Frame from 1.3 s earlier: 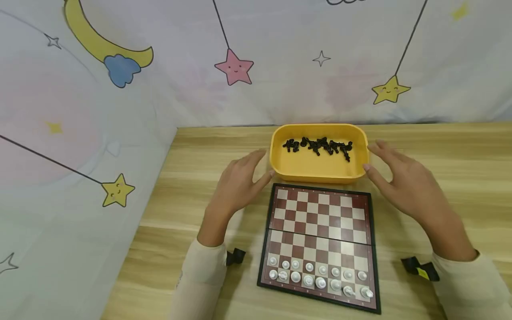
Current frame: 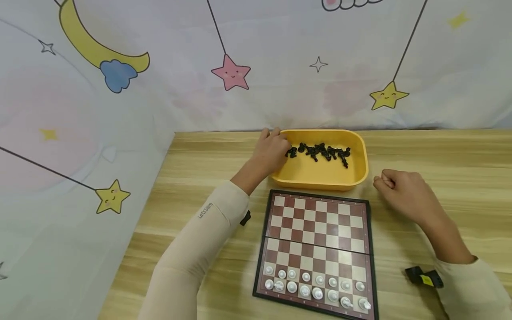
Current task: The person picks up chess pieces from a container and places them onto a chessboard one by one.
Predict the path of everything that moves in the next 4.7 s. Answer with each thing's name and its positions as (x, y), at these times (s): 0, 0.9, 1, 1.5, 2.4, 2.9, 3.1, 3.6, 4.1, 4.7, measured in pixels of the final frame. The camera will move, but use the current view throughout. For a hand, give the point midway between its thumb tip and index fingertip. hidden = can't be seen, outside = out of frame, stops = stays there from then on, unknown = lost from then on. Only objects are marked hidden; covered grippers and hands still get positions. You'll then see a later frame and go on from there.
black chess pawn: hidden hidden hidden hidden (287, 153) (281, 162) (279, 170) (273, 182) (272, 190) (276, 202)
left hand: (282, 155) (279, 152) (279, 153) (282, 154) (285, 151) (277, 159) (275, 166) (269, 180) (269, 187) (274, 199)
right hand: (378, 183) (374, 186) (373, 186) (373, 183) (352, 168) stops

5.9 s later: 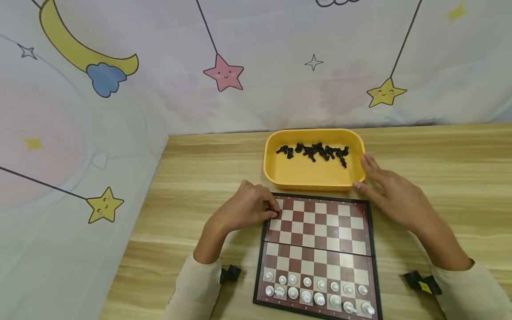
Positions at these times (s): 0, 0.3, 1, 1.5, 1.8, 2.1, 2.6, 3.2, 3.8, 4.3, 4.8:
left hand: (273, 213) (272, 212) (269, 186) (271, 162) (273, 157) (277, 154) (284, 151) (296, 144) (299, 146) (301, 147) (303, 149)

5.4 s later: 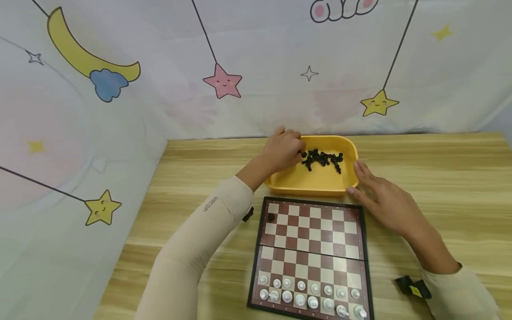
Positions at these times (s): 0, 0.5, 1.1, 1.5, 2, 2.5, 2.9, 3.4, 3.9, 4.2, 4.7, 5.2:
black chess piece: (304, 155) (302, 157) (293, 161) (292, 167) (286, 174) (280, 186) (274, 194) (272, 203) (273, 206) stops
left hand: (295, 154) (299, 153) (288, 158) (287, 165) (281, 172) (274, 185) (270, 192) (269, 200) (270, 204) (270, 205) (269, 204) (267, 200)

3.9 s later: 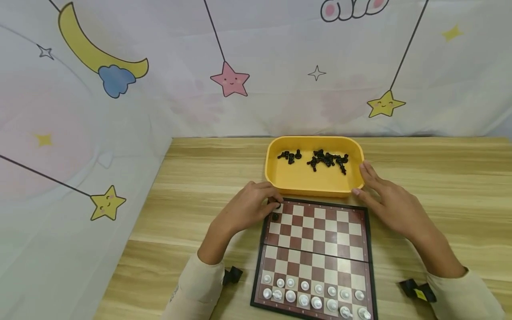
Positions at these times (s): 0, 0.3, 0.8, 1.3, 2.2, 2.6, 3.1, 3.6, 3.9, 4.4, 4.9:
left hand: (275, 203) (275, 204) (274, 203) (273, 199) (266, 175) (270, 164) (278, 161) (287, 158) stops

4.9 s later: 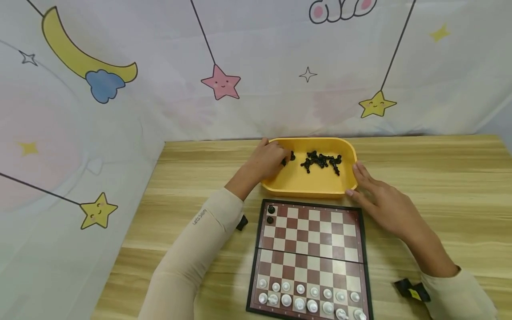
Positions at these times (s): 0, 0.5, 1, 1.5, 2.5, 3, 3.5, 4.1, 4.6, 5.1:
black chess piece: (284, 162) hidden hidden hidden (287, 161) (284, 160) (284, 163) (284, 166) (284, 169) (282, 175)

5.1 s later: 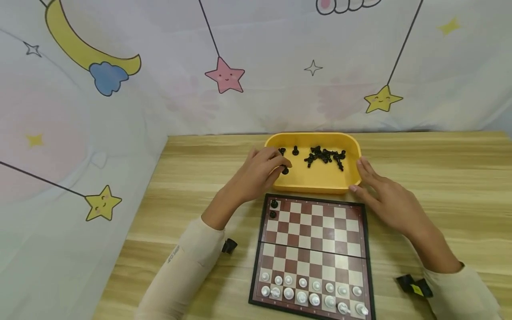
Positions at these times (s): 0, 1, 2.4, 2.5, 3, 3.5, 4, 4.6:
black chess piece: (286, 170) (284, 183) (285, 203) stops
left hand: (281, 167) (279, 181) (281, 202) (281, 202) (282, 202) (282, 203) (279, 195) (269, 176)

